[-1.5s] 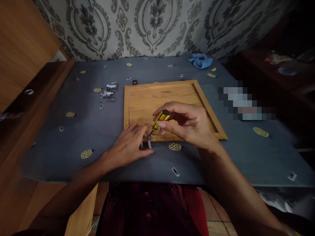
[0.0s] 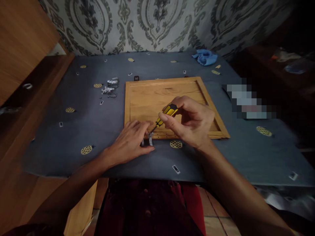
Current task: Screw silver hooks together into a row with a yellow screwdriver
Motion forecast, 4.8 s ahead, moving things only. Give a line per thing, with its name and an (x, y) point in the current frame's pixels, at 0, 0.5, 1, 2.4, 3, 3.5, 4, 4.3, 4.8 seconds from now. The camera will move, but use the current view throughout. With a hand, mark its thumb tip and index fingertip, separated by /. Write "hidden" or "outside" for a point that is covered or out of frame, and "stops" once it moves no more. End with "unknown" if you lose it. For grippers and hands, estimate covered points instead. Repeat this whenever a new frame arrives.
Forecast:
right hand: (153, 117)/(166, 118) (151, 122)/(161, 117) (153, 116)/(170, 116) (151, 122)/(162, 121) (159, 117)/(164, 117) (153, 121)/(159, 122) (148, 122)/(165, 122) (156, 113)/(172, 118) (154, 115)/(166, 119)

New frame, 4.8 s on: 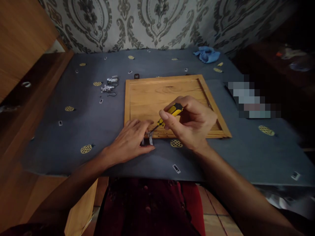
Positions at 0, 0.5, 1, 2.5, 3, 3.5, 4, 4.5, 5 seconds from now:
right hand: (155, 114)/(167, 118) (150, 119)/(166, 120) (150, 114)/(160, 112) (153, 114)/(171, 115) (150, 116)/(169, 115) (152, 120)/(156, 119) (159, 119)/(155, 118) (159, 115)/(157, 114) (150, 118)/(165, 118)

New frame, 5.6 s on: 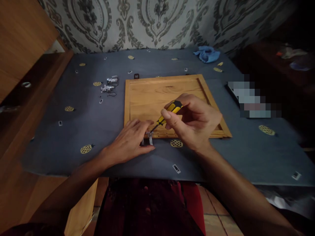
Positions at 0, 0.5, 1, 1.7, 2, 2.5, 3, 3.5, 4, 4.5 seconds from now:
yellow and black screwdriver: (167, 115) (164, 115) (157, 116) (160, 116) (160, 116) (160, 117) (168, 113) (161, 115) stops
right hand: (156, 114)/(167, 116) (153, 116)/(164, 117) (152, 122)/(156, 112) (150, 123)/(161, 116) (150, 124)/(161, 116) (149, 122)/(160, 116) (157, 115)/(169, 110) (151, 122)/(161, 115) (151, 123)/(162, 117) (148, 118)/(155, 115)

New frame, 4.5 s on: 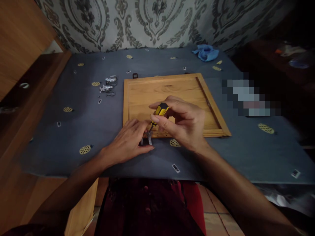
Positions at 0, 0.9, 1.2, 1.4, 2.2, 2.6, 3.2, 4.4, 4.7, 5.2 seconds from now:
yellow and black screwdriver: (158, 115) (170, 113) (167, 114) (164, 115) (161, 117) (161, 117) (163, 118) (163, 115) stops
right hand: (146, 118)/(153, 115) (160, 109)/(167, 115) (151, 113)/(166, 118) (150, 114)/(164, 119) (145, 118)/(164, 122) (145, 117)/(166, 122) (149, 117)/(168, 123) (150, 113)/(165, 119) (150, 114)/(164, 120) (147, 117)/(160, 121)

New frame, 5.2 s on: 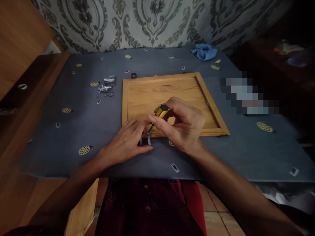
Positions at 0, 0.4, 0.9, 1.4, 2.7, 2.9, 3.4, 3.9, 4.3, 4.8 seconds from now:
yellow and black screwdriver: (159, 116) (159, 116) (165, 112) (162, 113) stops
left hand: (152, 146)/(152, 127) (152, 145)/(152, 128) (151, 145)/(152, 127) (152, 145)/(152, 128) (122, 110)/(122, 103) (115, 104)/(113, 98) (91, 100)/(97, 97) (97, 98)/(94, 93) (95, 100)/(92, 96) (90, 102)/(92, 104)
right hand: (146, 117)/(159, 121) (146, 117)/(157, 120) (155, 108)/(166, 116) (152, 110)/(163, 117) (151, 110)/(162, 119) (152, 110)/(163, 119) (155, 108)/(163, 117) (154, 108)/(162, 117) (153, 108)/(161, 115) (153, 109)/(162, 118)

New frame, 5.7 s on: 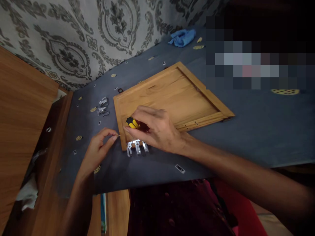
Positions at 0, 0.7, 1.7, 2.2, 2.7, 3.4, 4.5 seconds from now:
left hand: (117, 135)/(118, 137) (142, 167)/(150, 165) (145, 166)/(150, 163) (145, 167)/(151, 162) (146, 168)/(152, 165) (127, 127)/(131, 130) (149, 151)/(142, 139)

